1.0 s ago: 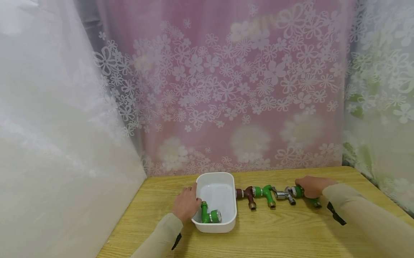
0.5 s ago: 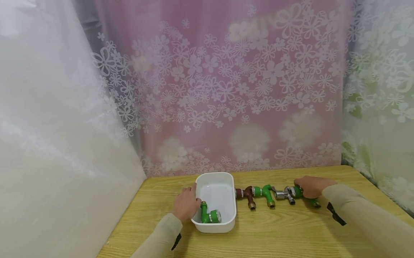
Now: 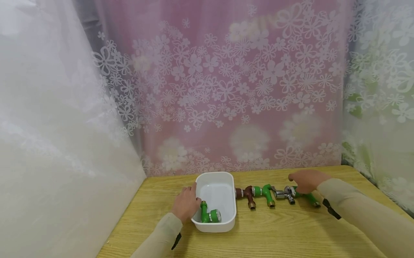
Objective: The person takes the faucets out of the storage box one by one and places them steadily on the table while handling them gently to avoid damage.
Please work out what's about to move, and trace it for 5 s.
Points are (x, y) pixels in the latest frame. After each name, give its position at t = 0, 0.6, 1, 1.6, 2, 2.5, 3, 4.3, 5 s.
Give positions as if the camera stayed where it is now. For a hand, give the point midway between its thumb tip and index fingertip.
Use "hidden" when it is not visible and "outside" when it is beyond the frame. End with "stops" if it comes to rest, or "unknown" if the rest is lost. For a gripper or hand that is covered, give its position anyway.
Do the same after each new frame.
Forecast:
green faucet with chrome ring: (210, 216) (210, 216) (210, 216) (210, 216) (210, 216) (208, 215) (209, 211) (234, 183) (263, 179)
right hand: (295, 185) (263, 188) (241, 188) (223, 203) (219, 212) (218, 216) (221, 210) (241, 182) (273, 173)

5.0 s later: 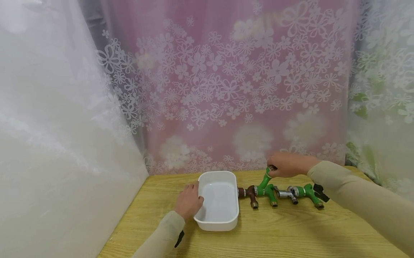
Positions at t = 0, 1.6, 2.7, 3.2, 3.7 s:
green faucet with chrome ring: (267, 178) (319, 177) hidden (327, 189) (330, 192)
right hand: (276, 173) (325, 176) unknown

